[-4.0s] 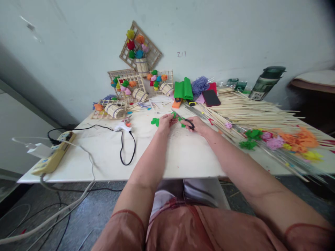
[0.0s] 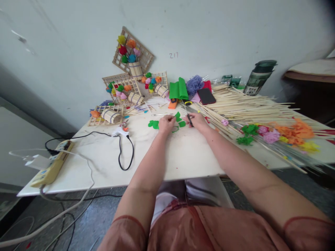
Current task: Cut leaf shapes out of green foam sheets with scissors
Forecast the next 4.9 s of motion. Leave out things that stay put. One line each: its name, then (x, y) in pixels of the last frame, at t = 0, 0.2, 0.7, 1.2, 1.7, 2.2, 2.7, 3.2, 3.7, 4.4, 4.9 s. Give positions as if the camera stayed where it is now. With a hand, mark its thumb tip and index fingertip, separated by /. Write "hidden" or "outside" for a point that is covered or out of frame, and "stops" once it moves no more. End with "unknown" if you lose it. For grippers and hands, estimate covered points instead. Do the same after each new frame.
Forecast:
black-handled scissors: (189, 117) (189, 114) (187, 114) (187, 114) (183, 119) (182, 120) (180, 120) (184, 119) (181, 121) stops
small green foam piece: (178, 116) (180, 116) (181, 120) (178, 118) (172, 112) stops
left hand: (175, 118)/(176, 120) (178, 117)/(178, 120) (182, 119)/(179, 123) (180, 120)/(176, 122) (173, 114)/(170, 116) (171, 114)/(169, 114) (170, 114)/(169, 114) (169, 113)/(168, 112) (170, 113)/(169, 113) stops
right hand: (181, 118)/(184, 117) (181, 118)/(184, 114) (182, 120)/(183, 114) (180, 118)/(183, 115) (178, 120)/(180, 122) (177, 121)/(180, 125) (174, 121)/(179, 125) (179, 118)/(181, 122) (176, 120)/(178, 124) (174, 121)/(178, 124) (173, 122)/(179, 124)

